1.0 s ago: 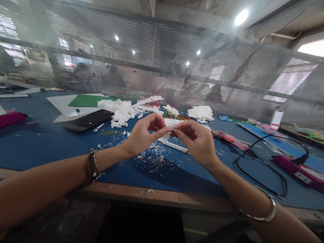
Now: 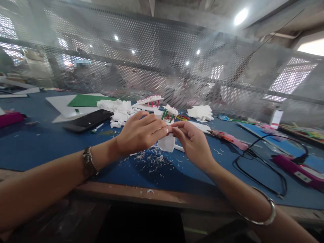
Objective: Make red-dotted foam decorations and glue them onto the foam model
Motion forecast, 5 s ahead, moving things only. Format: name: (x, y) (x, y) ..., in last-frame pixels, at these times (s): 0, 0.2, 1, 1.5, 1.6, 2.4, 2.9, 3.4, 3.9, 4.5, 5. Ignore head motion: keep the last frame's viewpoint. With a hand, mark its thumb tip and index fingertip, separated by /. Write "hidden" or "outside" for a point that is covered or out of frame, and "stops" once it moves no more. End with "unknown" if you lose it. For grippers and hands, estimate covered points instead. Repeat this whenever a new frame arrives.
white tissue strip: (167, 140) (168, 140) (172, 142) (176, 143) (175, 145) (170, 147) (172, 146) (172, 150) (173, 152) stops
left hand: (167, 132)/(168, 132) (166, 130)/(165, 132) (170, 133)/(167, 133) (168, 132)/(168, 129) (168, 133)/(168, 130) (172, 139)/(167, 139) (172, 137)/(168, 139) (170, 132)/(166, 135) (168, 132)/(167, 136) (169, 134)/(170, 138) (170, 135)/(170, 137)
right hand: (172, 129)/(170, 129) (172, 128)/(169, 128) (171, 133)/(170, 131) (170, 135)/(169, 132) (170, 136)/(167, 132) (172, 134)/(172, 136) (171, 134)/(172, 136) (172, 133)/(173, 128) (171, 138)/(167, 135) (172, 134)/(171, 136) (172, 134)/(173, 135)

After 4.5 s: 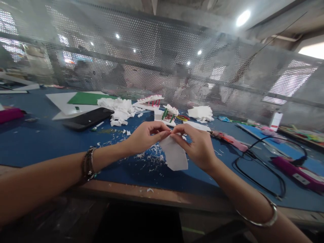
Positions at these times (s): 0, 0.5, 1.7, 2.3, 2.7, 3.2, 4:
white tissue strip: (175, 152) (174, 153) (171, 157) (167, 160) (168, 154) (167, 158) (172, 155)
right hand: (172, 134)/(172, 136) (173, 133)/(173, 134) (175, 132)/(178, 132) (172, 134)/(173, 134) (173, 131)/(174, 132) (174, 133)/(175, 134) (177, 135)/(169, 135)

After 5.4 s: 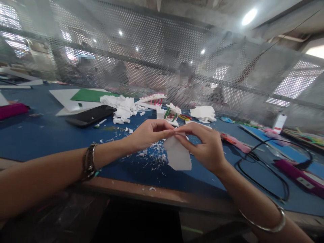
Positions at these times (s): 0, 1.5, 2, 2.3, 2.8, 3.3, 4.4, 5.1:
white tissue strip: (178, 152) (172, 155) (171, 154) (170, 156) (165, 156) (168, 153) (181, 147) (183, 151)
left hand: (175, 133)/(175, 136) (174, 132)/(176, 134) (176, 132)/(175, 133) (174, 132)/(177, 133) (174, 130)/(173, 129) (174, 131)/(177, 133) stops
right hand: (178, 135)/(175, 134) (177, 131)/(178, 133) (179, 131)/(182, 134) (178, 132)/(183, 134) (176, 132)/(179, 133) (178, 133)/(180, 133) (178, 133)/(174, 133) (180, 137)/(174, 136)

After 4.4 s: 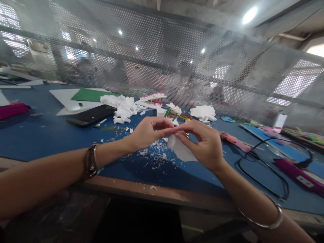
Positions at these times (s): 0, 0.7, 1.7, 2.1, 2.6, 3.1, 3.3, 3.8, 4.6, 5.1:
white tissue strip: (182, 146) (183, 151) (183, 148) (185, 147) (182, 145) (183, 146) (183, 147) (182, 150) (179, 146) (173, 146)
right hand: (178, 132)/(175, 132) (180, 136)/(174, 136) (178, 135)/(176, 137) (181, 135)/(180, 138) (178, 132)/(179, 136) (179, 131)/(179, 133) (180, 130)/(181, 132) (180, 131)/(181, 132) (180, 132)/(178, 134) (174, 140)/(173, 132)

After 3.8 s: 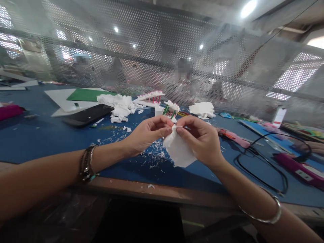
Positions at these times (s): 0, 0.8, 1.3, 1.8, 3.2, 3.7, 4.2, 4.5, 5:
white tissue strip: (179, 148) (176, 144) (170, 144) (169, 142) (173, 144) stops
right hand: (177, 129)/(178, 129) (177, 130)/(175, 132) (171, 137)/(169, 130) (173, 133)/(169, 131) stops

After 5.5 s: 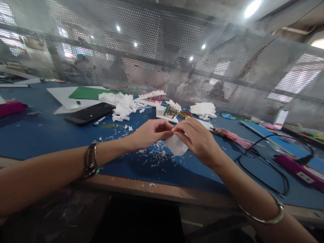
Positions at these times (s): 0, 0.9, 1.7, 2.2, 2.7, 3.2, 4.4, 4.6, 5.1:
left hand: (174, 134)/(173, 134) (177, 137)/(177, 133) (175, 128)/(176, 127) (175, 127)/(176, 126) (175, 129)/(175, 127) (174, 132)/(177, 132) (171, 130)/(178, 116) (171, 131)/(178, 123) (175, 128)/(176, 125)
right hand: (175, 132)/(173, 135) (175, 130)/(179, 133) (178, 129)/(179, 130) (179, 131)/(182, 133) (179, 130)/(182, 133) (178, 130)/(179, 133) stops

